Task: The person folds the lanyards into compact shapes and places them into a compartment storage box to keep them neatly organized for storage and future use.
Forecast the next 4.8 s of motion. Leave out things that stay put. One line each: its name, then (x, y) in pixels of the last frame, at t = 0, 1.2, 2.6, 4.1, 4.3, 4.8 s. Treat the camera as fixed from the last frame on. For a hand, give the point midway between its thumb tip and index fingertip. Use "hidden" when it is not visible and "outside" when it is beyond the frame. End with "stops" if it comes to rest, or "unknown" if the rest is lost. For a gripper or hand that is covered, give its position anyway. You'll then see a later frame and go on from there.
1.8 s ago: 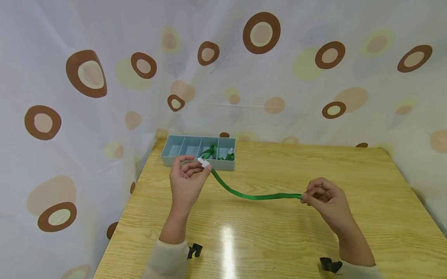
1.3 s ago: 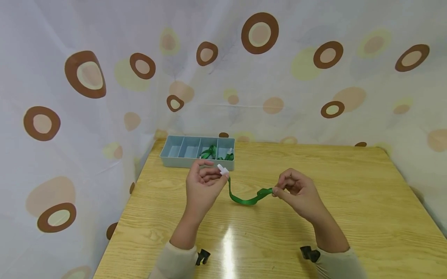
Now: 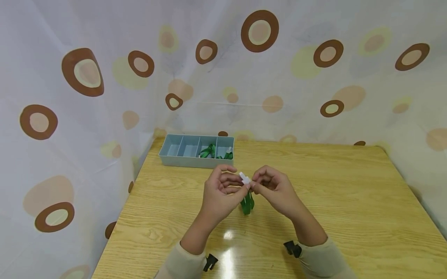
green lanyard with white clip: (247, 199) (240, 186) (236, 178) (241, 179) stops
left hand: (247, 178) (237, 169) (205, 157) (209, 159) stops
right hand: (256, 181) (248, 192) (266, 195) (279, 188) stops

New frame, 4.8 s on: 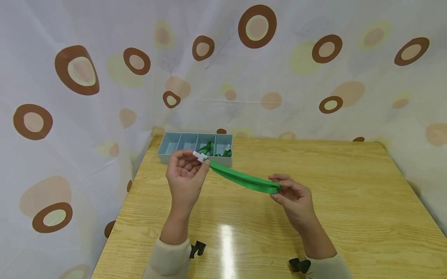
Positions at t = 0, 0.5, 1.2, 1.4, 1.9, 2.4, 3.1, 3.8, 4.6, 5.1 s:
green lanyard with white clip: (239, 178) (239, 178) (239, 175) (239, 176) (240, 177) (238, 178) (242, 180) (249, 188) (246, 181) (247, 193)
left hand: (207, 158) (209, 158) (208, 158) (207, 158) (209, 158) (208, 158) (219, 164) (235, 175) (218, 161) (227, 166)
right hand: (276, 189) (276, 189) (281, 186) (280, 186) (282, 190) (280, 195) (278, 192) (277, 192) (285, 194) (282, 197)

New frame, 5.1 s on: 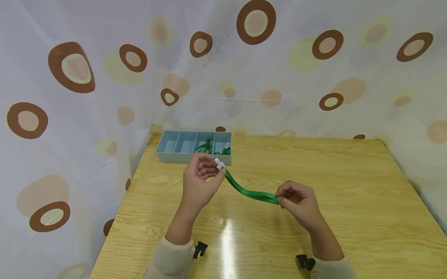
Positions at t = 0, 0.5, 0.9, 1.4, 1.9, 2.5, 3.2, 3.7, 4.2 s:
green lanyard with white clip: (246, 191) (246, 198) (250, 199) (251, 193) (251, 190) (248, 192) (247, 190) (254, 195) (254, 193)
left hand: (225, 165) (239, 173) (249, 181) (252, 182) (252, 184) (247, 178) (244, 176) (254, 189) (254, 186)
right hand: (281, 196) (268, 190) (260, 187) (259, 183) (258, 183) (259, 183) (256, 190) (258, 194) (258, 195)

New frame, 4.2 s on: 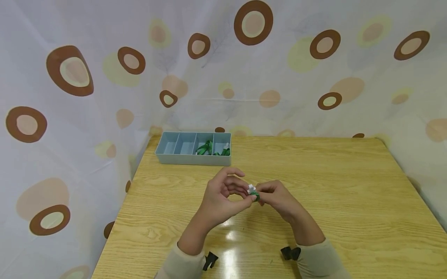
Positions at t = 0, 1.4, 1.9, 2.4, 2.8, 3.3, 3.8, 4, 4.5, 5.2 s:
green lanyard with white clip: (254, 194) (251, 195) (255, 201) (253, 190) (251, 186) (244, 192) (241, 193) (240, 191) (236, 185) (234, 181)
left hand: (254, 187) (247, 185) (249, 188) (250, 180) (250, 179) (251, 181) (249, 180) (246, 176) (241, 171) (234, 168)
right hand: (258, 195) (257, 190) (258, 194) (256, 184) (250, 182) (261, 181) (263, 182) (256, 187) (241, 197) (246, 199)

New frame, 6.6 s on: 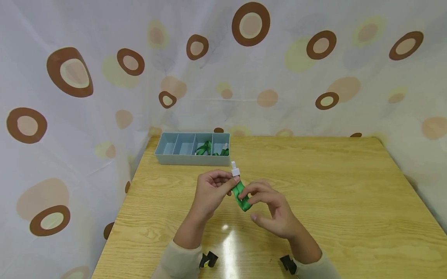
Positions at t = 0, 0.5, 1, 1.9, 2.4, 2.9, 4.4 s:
green lanyard with white clip: (240, 191) (242, 189) (243, 190) (241, 198) (238, 189) (231, 183) (182, 149)
left hand: (241, 177) (245, 179) (246, 183) (248, 190) (241, 182) (233, 177) (187, 143)
right hand: (251, 206) (250, 198) (249, 192) (247, 196) (257, 178) (241, 159) (233, 155)

